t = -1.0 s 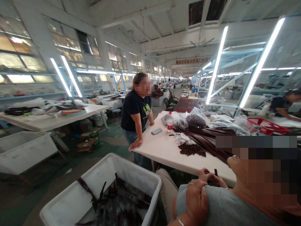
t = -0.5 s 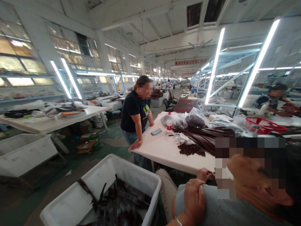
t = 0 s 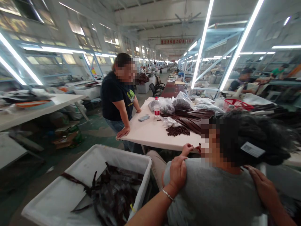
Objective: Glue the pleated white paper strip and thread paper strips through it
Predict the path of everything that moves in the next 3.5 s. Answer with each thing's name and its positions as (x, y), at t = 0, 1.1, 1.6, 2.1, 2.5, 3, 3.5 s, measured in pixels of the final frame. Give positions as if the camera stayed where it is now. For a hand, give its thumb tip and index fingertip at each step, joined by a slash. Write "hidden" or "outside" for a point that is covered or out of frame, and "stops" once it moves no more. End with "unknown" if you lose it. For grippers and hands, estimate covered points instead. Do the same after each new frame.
left hand: (184, 163)/(189, 161) (192, 169)/(195, 165) (205, 177)/(205, 165) (198, 173)/(198, 162) (193, 173)/(193, 163) (189, 174)/(189, 164) (190, 176)/(190, 165)
right hand: (254, 172)/(247, 170) (255, 172)/(248, 170) (258, 182)/(251, 171) (263, 208)/(256, 199) (256, 179)/(253, 170) (246, 178)/(247, 169) (248, 179)/(248, 169)

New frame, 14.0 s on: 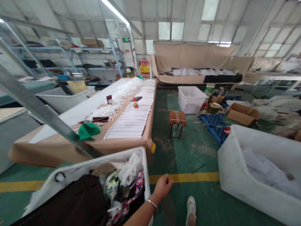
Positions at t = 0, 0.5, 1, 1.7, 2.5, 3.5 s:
glue bottle with red nozzle: (135, 104) (135, 104) (135, 104) (135, 104) (133, 104) (145, 95)
black rectangular sheet: (138, 99) (138, 99) (138, 99) (135, 98) (126, 96) (126, 96)
left hand: (169, 184)/(167, 185) (165, 146)/(163, 153) (150, 112)/(150, 117) (142, 101)/(142, 105) (135, 101)/(131, 103) (144, 91)/(144, 95)

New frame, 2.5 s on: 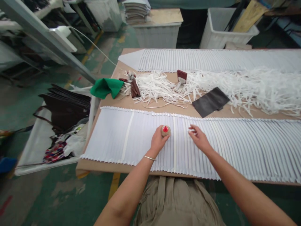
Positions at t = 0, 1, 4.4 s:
glue bottle with red nozzle: (166, 131) (194, 169) (210, 118)
left hand: (169, 135)/(164, 127) (204, 173)/(191, 169) (125, 169)/(129, 171)
right hand: (189, 131)/(190, 126) (204, 170)/(194, 171) (213, 121)/(214, 109)

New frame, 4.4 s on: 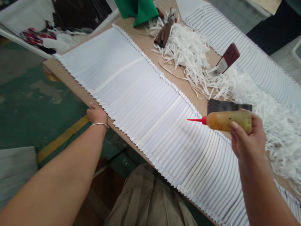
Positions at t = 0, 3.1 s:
glue bottle with red nozzle: (225, 121) (182, 140)
right hand: (230, 124)/(243, 114) (184, 143)/(192, 134)

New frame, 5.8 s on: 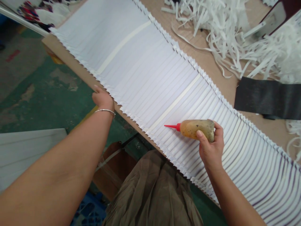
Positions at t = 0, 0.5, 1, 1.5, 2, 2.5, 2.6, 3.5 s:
glue bottle with red nozzle: (194, 129) (189, 141) (244, 86) (235, 83) (219, 100) (192, 125) (189, 128) (240, 84)
right hand: (197, 132)/(209, 123) (182, 152)/(202, 135) (257, 82)/(261, 84) (245, 77)/(250, 80) (227, 97)/(235, 95) (194, 128)/(206, 118) (189, 131)/(202, 121) (252, 78)/(256, 80)

